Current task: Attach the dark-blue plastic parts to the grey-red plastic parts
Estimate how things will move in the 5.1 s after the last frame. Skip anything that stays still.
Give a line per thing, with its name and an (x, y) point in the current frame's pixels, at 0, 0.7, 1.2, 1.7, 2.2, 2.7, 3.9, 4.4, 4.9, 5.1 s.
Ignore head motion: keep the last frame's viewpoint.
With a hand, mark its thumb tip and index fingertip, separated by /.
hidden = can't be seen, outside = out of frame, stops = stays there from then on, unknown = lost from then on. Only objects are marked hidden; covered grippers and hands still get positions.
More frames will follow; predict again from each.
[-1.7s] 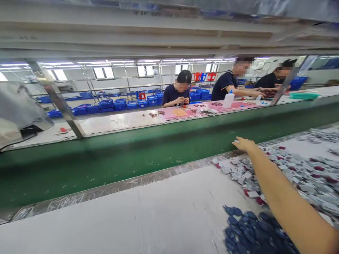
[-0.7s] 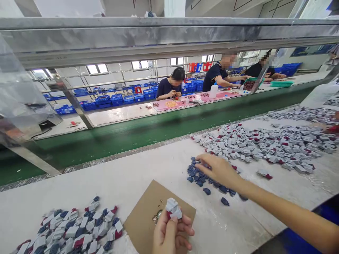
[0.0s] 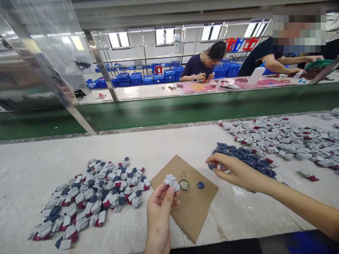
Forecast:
grey-red plastic part: (172, 183) (158, 187) (168, 192) (175, 195) (177, 196) hidden hidden hidden hidden hidden
dark-blue plastic part: (211, 167) (186, 190) (184, 182) (181, 188) (184, 195) hidden hidden hidden hidden hidden
grey-red plastic part: hidden hidden hidden hidden hidden hidden hidden hidden (229, 158) (186, 182)
dark-blue plastic part: hidden hidden hidden hidden hidden (253, 189) (272, 189) (280, 189) (258, 188) (221, 186)
left hand: (175, 185)/(171, 182) (159, 189)/(157, 190) (174, 194)/(169, 191) (181, 198)/(176, 196) (185, 201)/(180, 201) unknown
right hand: (215, 170)/(208, 166) (191, 190)/(187, 191) (185, 180)/(183, 183) (184, 186)/(181, 189) (182, 191)/(183, 200) (249, 189)/(250, 185) (270, 189)/(267, 186) (278, 191)/(273, 186) (254, 189)/(255, 185) (221, 189)/(216, 184)

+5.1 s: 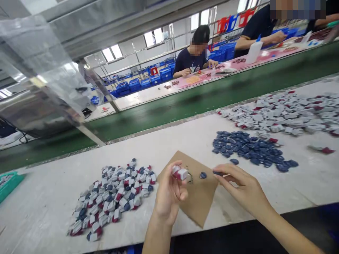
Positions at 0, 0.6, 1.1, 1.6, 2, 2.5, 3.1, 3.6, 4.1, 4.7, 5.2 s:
grey-red plastic part: (180, 173) (165, 192) (168, 186) (168, 182) (166, 180) (165, 179) (170, 183) (171, 184) (172, 185) (173, 182) (179, 179)
dark-blue plastic part: (218, 173) (189, 173) (190, 174) (189, 171) (186, 172) (187, 173) (175, 174) (174, 177) (165, 186) (173, 189) (183, 181)
left hand: (173, 163)/(181, 161) (162, 186)/(165, 180) (170, 184)/(174, 183) (171, 182)/(170, 180) (167, 183)/(167, 179) (164, 181)/(161, 178) (174, 185)/(170, 182) (175, 186)/(171, 184) (178, 182)/(178, 184) (178, 181)/(177, 175) (182, 183)/(180, 180)
right hand: (217, 175)/(213, 172) (187, 174)/(188, 171) (189, 174)/(189, 172) (190, 171)/(187, 169) (190, 174)/(184, 170) (190, 175)/(185, 174) (179, 176)/(175, 172) (178, 178)/(172, 177) (176, 189)/(164, 193) (175, 190)/(171, 183) (186, 183)/(180, 182)

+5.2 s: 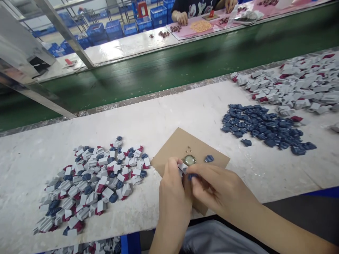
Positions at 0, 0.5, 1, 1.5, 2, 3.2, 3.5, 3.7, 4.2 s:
grey-red plastic part: (182, 167) (174, 174) (170, 184) (178, 189) (180, 187) (230, 191) (246, 193) (218, 182) (218, 179)
dark-blue plastic part: (192, 176) (203, 158) (190, 159) (186, 176) (186, 176) hidden hidden (228, 188) (225, 174)
left hand: (186, 173)/(184, 169) (183, 172)/(181, 170) (181, 182)/(178, 175) (186, 187)/(186, 176) (184, 185)/(188, 177) unknown
right hand: (197, 178)/(187, 177) (205, 163)/(201, 155) (195, 162)/(187, 157) (193, 179)/(185, 175) (195, 180)/(184, 181) (304, 170)/(226, 199) (283, 155)/(226, 185) (291, 130)/(232, 142) (265, 138)/(259, 134)

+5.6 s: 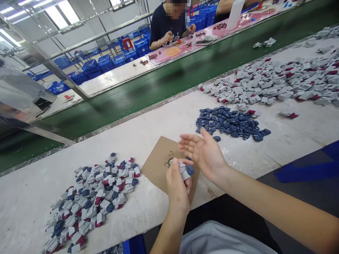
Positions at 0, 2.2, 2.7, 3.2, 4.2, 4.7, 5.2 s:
grey-red plastic part: (288, 114) (288, 114) (240, 129) (212, 144) (157, 173) (158, 179) (163, 177)
dark-blue plastic part: hidden hidden hidden hidden (196, 147) (170, 161) (171, 159)
right hand: (200, 130)/(184, 139) (270, 116)/(281, 106) (240, 132)/(240, 122) (231, 133)/(231, 124) (196, 149)/(196, 145) (168, 161)/(167, 162) (172, 160)/(167, 158)

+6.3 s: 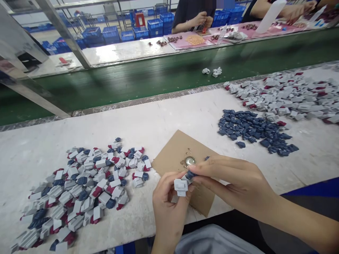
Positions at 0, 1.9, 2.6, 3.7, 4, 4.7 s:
grey-red plastic part: (206, 71) (176, 76) (191, 108) (200, 103) stops
grey-red plastic part: (215, 73) hidden (199, 108) (208, 106) stops
grey-red plastic part: (219, 71) hidden hidden (215, 179) (206, 183) (172, 172)
dark-blue plastic part: hidden hidden hidden (243, 137) (235, 139) (191, 162)
right hand: (198, 176)/(186, 171) (170, 75)/(175, 71) (197, 109)/(194, 107) (244, 140)/(241, 140) (240, 143)/(230, 140) (198, 161)/(189, 163)

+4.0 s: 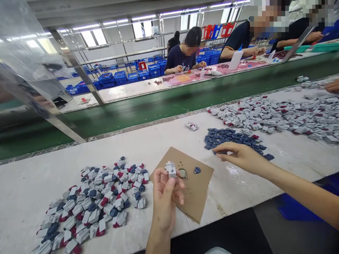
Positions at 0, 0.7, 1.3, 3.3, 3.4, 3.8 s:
grey-red plastic part: (194, 127) (194, 127) (194, 127) (196, 129) (195, 139) (186, 163)
grey-red plastic part: (171, 170) (162, 176) (168, 179) hidden hidden hidden
dark-blue plastic part: (215, 152) (181, 172) (175, 169) hidden hidden hidden
left hand: (172, 174)/(167, 174) (166, 177)/(161, 175) (176, 180)/(170, 176) unknown
right hand: (219, 155)/(213, 153) (186, 171)/(180, 173) (182, 170)/(180, 174) (194, 135)/(192, 128) (193, 145)/(191, 134) (211, 148)/(211, 141)

